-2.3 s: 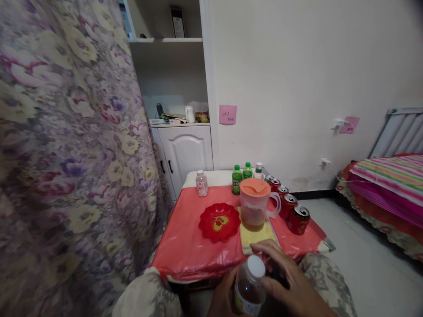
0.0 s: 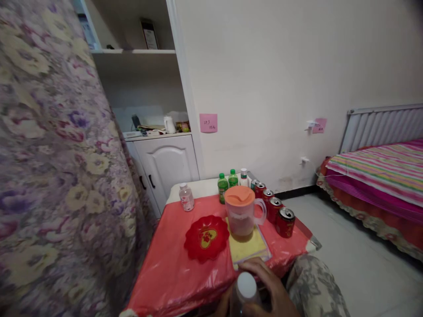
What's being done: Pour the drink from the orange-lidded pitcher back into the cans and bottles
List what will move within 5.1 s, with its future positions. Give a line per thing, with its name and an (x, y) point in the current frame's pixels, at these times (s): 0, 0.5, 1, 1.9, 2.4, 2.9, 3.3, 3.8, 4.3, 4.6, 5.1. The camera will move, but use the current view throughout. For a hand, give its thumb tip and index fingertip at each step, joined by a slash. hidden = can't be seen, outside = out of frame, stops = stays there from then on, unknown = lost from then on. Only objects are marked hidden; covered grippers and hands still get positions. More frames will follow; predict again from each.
clear bottle with white, blue and yellow label: (245, 300) (247, 276) (227, 159) (241, 189) (242, 191) (242, 186) stops
clear bottle with white and pink label: (186, 198) (186, 198) (186, 198) (186, 198) (186, 198) (186, 198) (186, 198) (184, 203) (188, 220) (194, 234) (196, 231)
white bottle cap: (183, 186) (183, 186) (183, 186) (183, 186) (183, 186) (183, 186) (183, 186) (183, 192) (182, 201) (190, 212) (195, 211)
right hand: (243, 312)/(237, 269) (256, 273)/(247, 259) (233, 141)/(237, 140) (242, 180)/(246, 180) (242, 184)/(245, 180) (243, 176)/(244, 172) (189, 186)/(188, 180) (179, 196)/(181, 191) (181, 206)/(176, 201) (188, 218)/(181, 212) (189, 215)/(195, 210)

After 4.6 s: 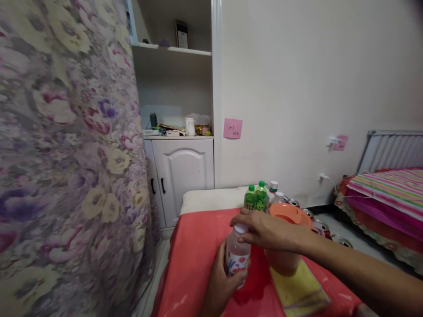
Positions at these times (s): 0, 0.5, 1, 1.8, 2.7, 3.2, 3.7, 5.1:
clear bottle with white and pink label: (237, 257) (238, 252) (238, 250) (238, 252) (232, 245) (235, 249) (236, 249) hidden
white bottle cap: (241, 229) (246, 228) (243, 227) (245, 227) (330, 283) (317, 268) (320, 275) (320, 275)
orange-lidded pitcher: (286, 239) (286, 239) (286, 239) (286, 239) (286, 239) (286, 239) (286, 239) (286, 230)
left hand: (244, 272)/(234, 240) (243, 262)/(228, 240) (242, 265)/(229, 238) (245, 270)/(234, 239) (243, 256)/(230, 237) (246, 256)/(233, 240) (249, 257)/(234, 240) unknown
right hand: (242, 238)/(230, 228) (242, 233)/(245, 226) (247, 237)/(235, 223) (247, 237)/(235, 224) (328, 285)/(322, 277) (316, 268)/(314, 263) (335, 262)/(329, 252) (301, 202)/(311, 216)

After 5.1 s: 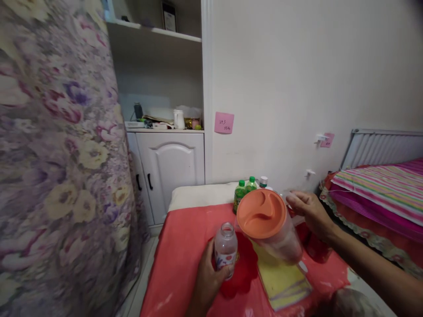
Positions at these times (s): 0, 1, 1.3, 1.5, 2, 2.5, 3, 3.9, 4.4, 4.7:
orange-lidded pitcher: (272, 225) (267, 215) (268, 216) (268, 216) (268, 215) (268, 214) (268, 216) (270, 215) stops
right hand: (286, 197)/(296, 211) (264, 193)/(277, 199) (263, 193)/(276, 198) (262, 193)/(276, 198) (260, 194)/(271, 198) (258, 195)/(269, 198) (257, 196)/(270, 198) (258, 196)/(273, 197) stops

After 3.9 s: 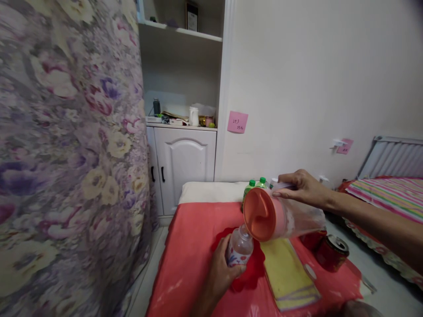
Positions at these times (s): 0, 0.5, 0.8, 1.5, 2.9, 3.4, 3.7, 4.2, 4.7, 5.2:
right hand: (273, 194)/(288, 197) (273, 193)/(289, 195) (275, 193)/(289, 195) (276, 192)/(293, 193) (275, 193)/(292, 193) (276, 193)/(293, 193) (275, 193)/(291, 193) (275, 193)/(290, 195) (276, 195)/(291, 200) (285, 189)/(296, 200)

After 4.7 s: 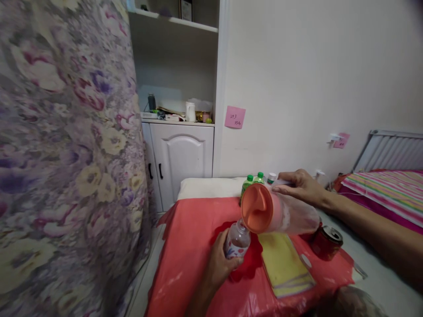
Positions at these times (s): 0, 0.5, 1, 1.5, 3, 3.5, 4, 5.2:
white bottle cap: (306, 261) (306, 261) (306, 261) (306, 261) hidden (244, 222) (246, 222) (241, 221)
orange-lidded pitcher: (278, 212) (276, 211) (284, 218) (284, 220) stops
left hand: (238, 261)/(235, 228) (241, 255)/(233, 228) (237, 250)/(230, 228) (243, 253)/(231, 228) (244, 258)/(236, 230) (245, 259)/(238, 230) (246, 261)/(240, 233) (242, 259)/(236, 230)
right hand: (273, 189)/(287, 193) (281, 183)/(292, 193) (310, 209)/(307, 224) (311, 217)/(307, 228) unknown

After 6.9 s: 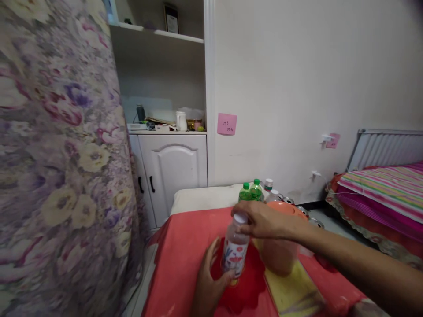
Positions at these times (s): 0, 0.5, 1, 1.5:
clear bottle with white and pink label: (235, 249) (257, 203) (259, 209) (258, 212)
white bottle cap: (240, 218) (259, 184) (261, 193) hidden
left hand: (231, 270)/(219, 241) (221, 262)/(215, 247) (222, 264)/(218, 250) (223, 264)/(219, 250)
right hand: (243, 229)/(234, 219) (259, 190)/(255, 186) (258, 197)/(261, 195) (257, 198)/(258, 193)

